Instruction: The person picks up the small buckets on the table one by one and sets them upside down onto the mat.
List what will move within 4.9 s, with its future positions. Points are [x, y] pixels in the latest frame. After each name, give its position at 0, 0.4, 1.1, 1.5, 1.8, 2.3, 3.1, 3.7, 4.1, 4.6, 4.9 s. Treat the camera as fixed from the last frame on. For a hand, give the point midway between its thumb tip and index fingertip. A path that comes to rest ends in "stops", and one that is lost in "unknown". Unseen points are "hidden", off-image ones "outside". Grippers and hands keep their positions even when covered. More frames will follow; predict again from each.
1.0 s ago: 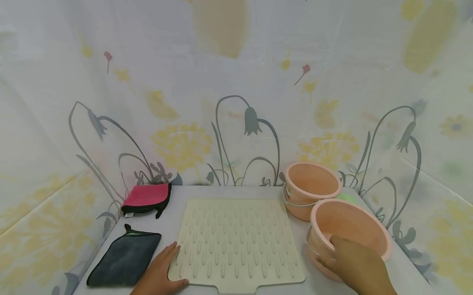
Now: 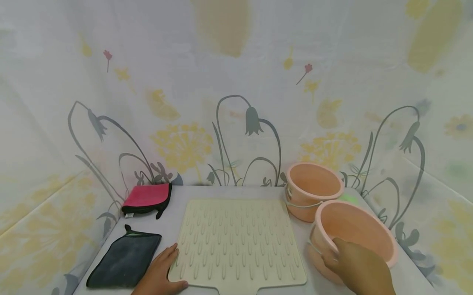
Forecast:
small pink plastic bucket: [351, 240] [341, 236] [311, 231] [297, 227] [286, 225] [273, 220] [261, 220] [256, 224] [251, 229] [247, 230] [240, 228]
right hand: [330, 255] [326, 256] [308, 254] [299, 247] [293, 241] [284, 234] [272, 232] [270, 239] [267, 243] [262, 244] [261, 244]

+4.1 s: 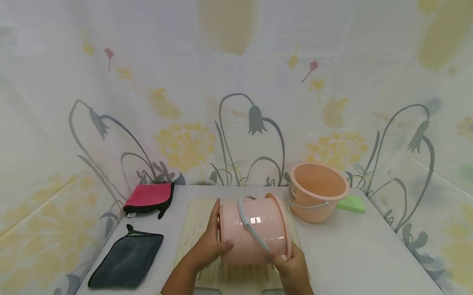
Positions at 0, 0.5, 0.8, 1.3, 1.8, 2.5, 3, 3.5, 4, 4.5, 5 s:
small pink plastic bucket: [254, 230] [251, 232] [243, 230] [223, 220] [207, 217] [196, 208] [198, 210] [205, 217] [208, 222] stops
left hand: [229, 214] [227, 215] [220, 213] [201, 206] [187, 203] [181, 190] [196, 188] [215, 193] [226, 200] stops
right hand: [271, 244] [265, 246] [265, 246] [275, 249] [291, 262] [295, 269] stops

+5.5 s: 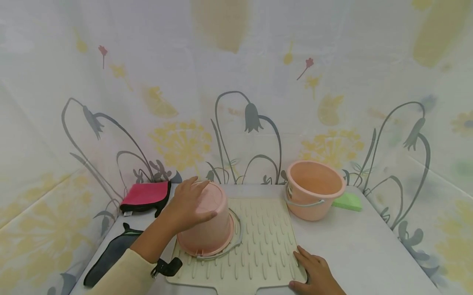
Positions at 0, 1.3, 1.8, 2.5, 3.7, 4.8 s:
left hand: [215, 196] [185, 240] [189, 261] stops
right hand: [292, 266] [292, 267] [293, 267] [292, 267] [305, 198] [307, 200]

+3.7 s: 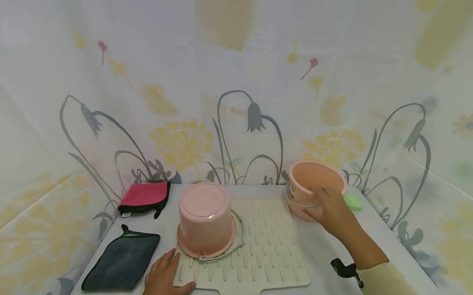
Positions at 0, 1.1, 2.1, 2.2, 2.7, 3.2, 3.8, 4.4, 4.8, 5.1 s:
small pink plastic bucket: [316, 190] [316, 190] [318, 192] [318, 194] [311, 196] [304, 205] [293, 216] [290, 225] [290, 231] [287, 236]
left hand: [192, 267] [193, 266] [192, 267] [192, 267] [192, 266] [192, 266] [193, 267] [217, 258] [251, 252] [265, 251]
right hand: [308, 199] [309, 200] [311, 204] [311, 206] [312, 211] [312, 222] [308, 232] [310, 230] [313, 234] [310, 237]

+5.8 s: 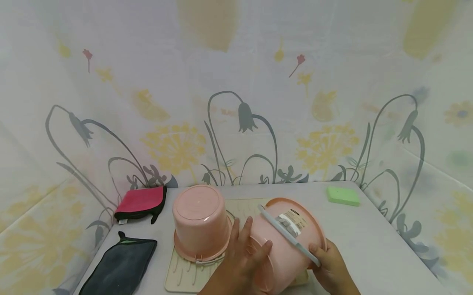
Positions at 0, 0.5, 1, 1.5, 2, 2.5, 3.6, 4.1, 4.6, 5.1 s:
small pink plastic bucket: [282, 243] [279, 243] [274, 233] [269, 223] [269, 220] [270, 219] [266, 221] stops
left hand: [273, 265] [274, 264] [273, 254] [274, 236] [279, 218] [287, 207] [280, 198] [277, 198] [273, 203] [269, 206]
right hand: [306, 237] [304, 234] [307, 230] [300, 262] [299, 276] stops

